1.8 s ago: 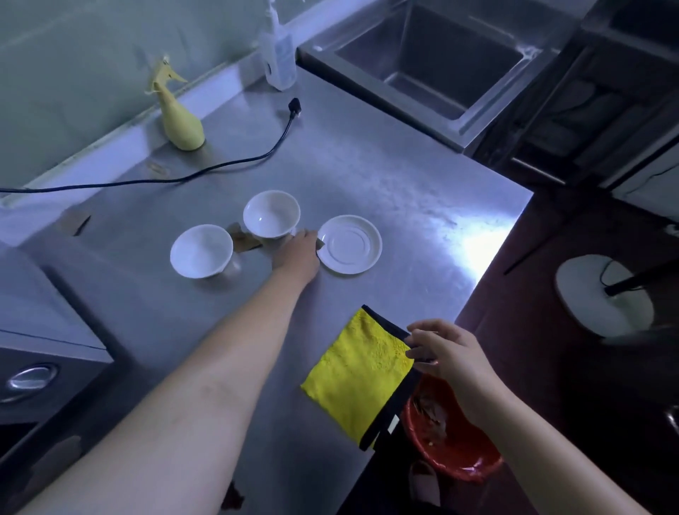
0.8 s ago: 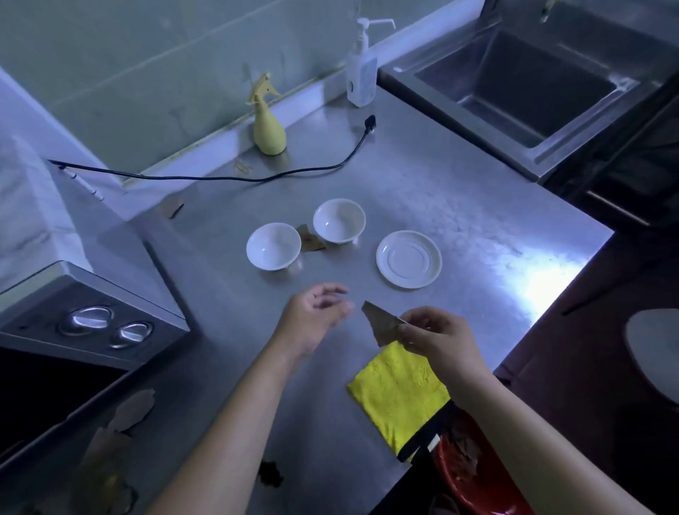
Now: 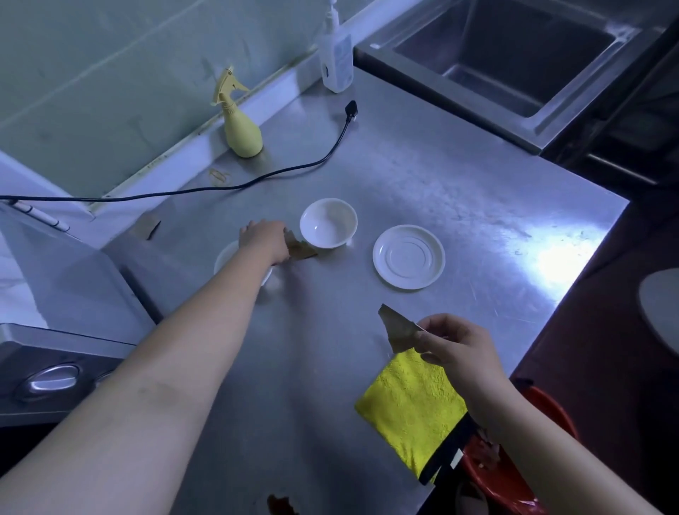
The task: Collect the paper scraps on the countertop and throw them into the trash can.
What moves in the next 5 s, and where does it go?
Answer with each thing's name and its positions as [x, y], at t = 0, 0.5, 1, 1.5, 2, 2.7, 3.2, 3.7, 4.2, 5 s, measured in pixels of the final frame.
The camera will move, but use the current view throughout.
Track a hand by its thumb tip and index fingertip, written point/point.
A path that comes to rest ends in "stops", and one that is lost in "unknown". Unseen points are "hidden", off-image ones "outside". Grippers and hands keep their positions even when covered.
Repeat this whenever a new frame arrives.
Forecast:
brown paper scrap bunch: [399, 328] [412, 338] [442, 345] [458, 349] [462, 351] [467, 400] [496, 499] outside outside outside
brown paper scrap: [299, 247] [317, 252] [311, 253] hidden hidden [346, 361] [462, 508] hidden hidden hidden
left hand: [282, 253]/[287, 235] [307, 258]/[302, 257] [304, 264]/[302, 264] [310, 260]/[306, 262] [307, 259]/[306, 258] [339, 360]/[330, 369] [445, 494]/[466, 495] outside outside outside
right hand: [414, 335]/[414, 335] [425, 345]/[427, 345] [457, 355]/[458, 355] [474, 361]/[474, 360] [480, 363]/[479, 362] [486, 416]/[490, 411] outside outside outside outside

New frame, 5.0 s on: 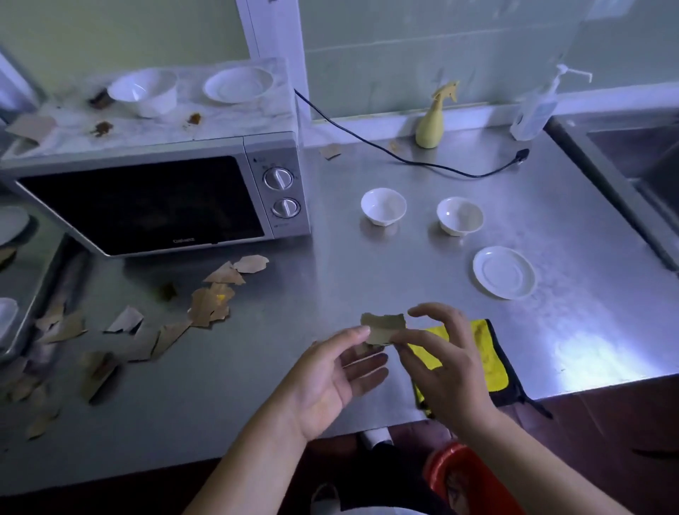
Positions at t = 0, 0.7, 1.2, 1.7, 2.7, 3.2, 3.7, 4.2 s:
brown paper scrap bunch: [383, 328] [329, 233] [314, 248] [288, 272] [113, 356] [112, 377] [166, 371] [170, 351]
squarish brown paper scrap: [331, 152] [331, 152] [325, 153] [337, 201] hidden hidden hidden hidden
tan paper scrap: hidden hidden hidden hidden [55, 361] [55, 361] [81, 349] [144, 361]
left hand: [371, 335]/[378, 332] [329, 243]/[325, 234] [314, 259]/[310, 244] [285, 282]/[279, 272] [103, 364]/[90, 350] [70, 366]/[70, 362] [74, 357]/[71, 357] [133, 364]/[115, 358]
right hand: [402, 340]/[396, 336] [346, 169]/[342, 158] [331, 153]/[326, 155] [341, 204]/[337, 203] [119, 371]/[134, 359] [122, 379]/[120, 375] [174, 371]/[175, 365] [174, 357]/[169, 350]

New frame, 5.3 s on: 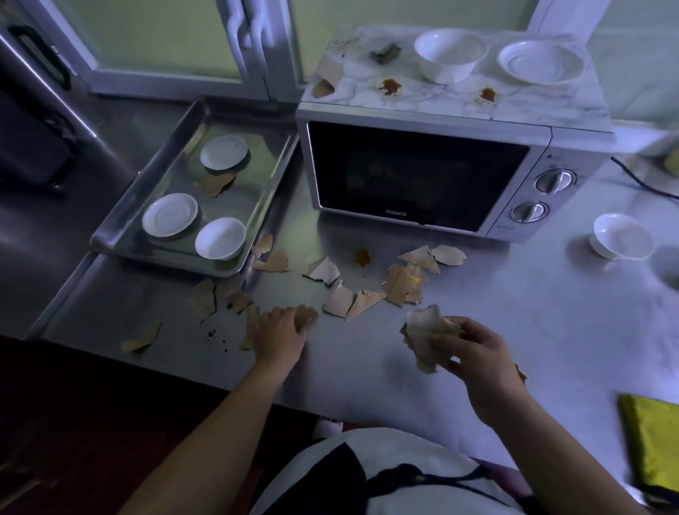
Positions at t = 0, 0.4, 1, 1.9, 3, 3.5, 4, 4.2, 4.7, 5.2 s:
brown paper scrap bunch: [426, 337] [380, 330] [346, 347] [387, 371] [389, 382] [436, 395] [458, 383] [475, 396] [497, 386] [512, 390]
brown paper scrap: [306, 315] [322, 323] [319, 332] hidden hidden hidden hidden hidden hidden hidden
long pointed paper scrap: [365, 302] [365, 302] [365, 302] hidden [368, 299] [387, 314] [438, 364] hidden hidden hidden
left hand: [303, 326]/[292, 315] [303, 327]/[308, 321] [323, 334]/[324, 323] [334, 309]/[334, 291] [363, 311]/[357, 290] [368, 315]/[371, 312] [415, 363]/[428, 359] [436, 386]/[451, 378] [399, 338]/[410, 326] [400, 290]/[395, 262]
right hand: [435, 341]/[429, 326] [387, 334]/[382, 323] [349, 349]/[350, 345] [392, 372]/[396, 363] [393, 386]/[403, 379] [440, 392]/[445, 384] [460, 377]/[446, 362] [473, 390]/[451, 374] [504, 386]/[502, 373] [524, 395]/[528, 382]

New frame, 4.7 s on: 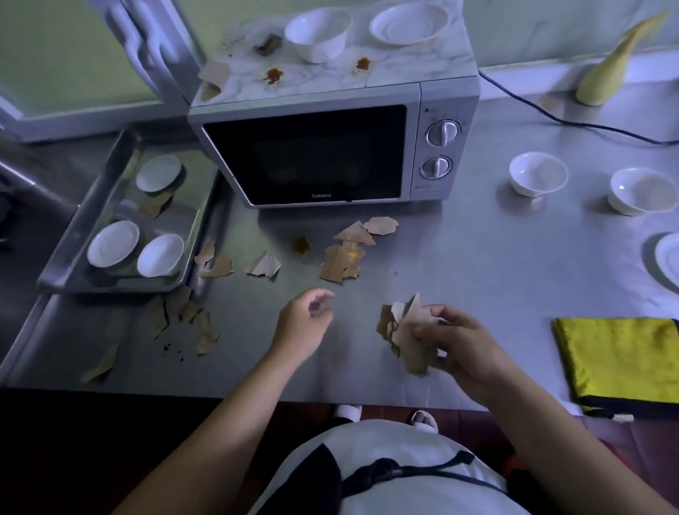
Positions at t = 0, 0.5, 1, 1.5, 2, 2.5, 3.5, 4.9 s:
brown paper scrap bunch: [408, 333] [421, 334] [376, 340] [317, 325] [368, 352] [389, 372] [359, 325] [397, 348]
brown cardboard scrap: [335, 263] [339, 262] [329, 282] [306, 313] hidden hidden hidden hidden
orange-printed paper scrap: [352, 254] [352, 254] [352, 254] [352, 254] [352, 254] [348, 256] [356, 283] hidden
tan paper scrap: hidden hidden hidden [296, 254] [296, 254] [296, 254] [296, 254] [354, 259]
left hand: [326, 312]/[336, 298] [338, 268]/[332, 243] [323, 279]/[328, 271] [303, 315]/[318, 303] [336, 268]/[333, 260] [344, 263]/[342, 253] [338, 288]/[340, 270] [352, 262]/[349, 260]
right hand: [414, 332]/[412, 320] [431, 336]/[433, 323] [379, 339]/[391, 332] [327, 326]/[329, 314] [373, 356]/[380, 342] [395, 377]/[401, 365] [365, 330]/[371, 315] [403, 352]/[410, 338]

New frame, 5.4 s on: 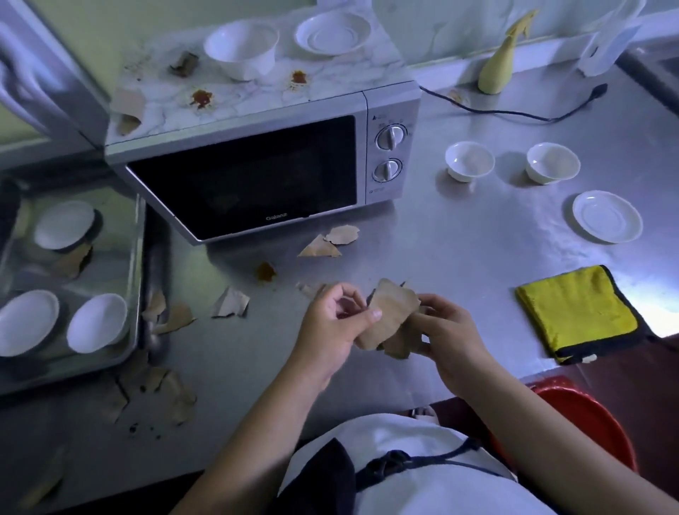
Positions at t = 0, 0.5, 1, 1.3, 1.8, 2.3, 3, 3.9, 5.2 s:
brown paper scrap bunch: [401, 327] [375, 327] [407, 325] [429, 346] [435, 374] [499, 374] outside [587, 433] hidden
small brown paper scrap: [325, 292] [325, 292] [325, 292] [329, 291] [324, 286] [486, 343] hidden hidden hidden
left hand: [381, 311]/[367, 306] [359, 323]/[364, 319] [326, 302]/[326, 296] [324, 293]/[321, 278] [322, 295]/[316, 290] [484, 356]/[482, 346] outside [590, 444]/[597, 441] [321, 251]/[311, 247]
right hand: [402, 320]/[399, 309] [378, 324]/[375, 314] [412, 323]/[415, 310] [433, 346]/[436, 332] [436, 373]/[446, 361] [507, 374]/[517, 362] outside [598, 451]/[595, 450] [428, 298]/[423, 300]

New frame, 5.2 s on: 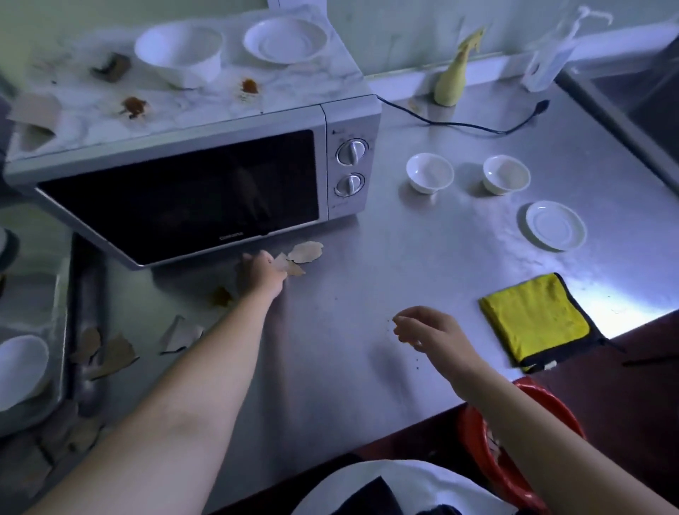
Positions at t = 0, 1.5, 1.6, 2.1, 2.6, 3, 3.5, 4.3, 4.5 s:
triangular brown paper scrap: [286, 265] [283, 350] [290, 361] [286, 467] [289, 388] [276, 390] [268, 396] [183, 447] [196, 443]
rounded pale paper scrap: [306, 252] [306, 345] [307, 357] [299, 453] hidden hidden hidden hidden hidden
creased whitish paper scrap: [180, 334] [180, 334] [180, 334] [180, 334] [180, 334] [190, 331] [186, 342] [162, 450] hidden
left hand: [283, 270]/[272, 265] [295, 368]/[286, 364] [306, 379]/[300, 371] [310, 487]/[313, 466] [192, 404]/[187, 393] [195, 345]/[176, 327] [174, 353]/[174, 351] [159, 467]/[169, 443] [179, 461]/[177, 438]
right hand: [398, 320]/[393, 323] [313, 358]/[323, 358] [312, 369]/[323, 368] [307, 465]/[293, 462] [295, 393]/[296, 390] [278, 392]/[276, 389] [270, 406]/[269, 398] [196, 442]/[194, 427] [209, 438]/[205, 411]

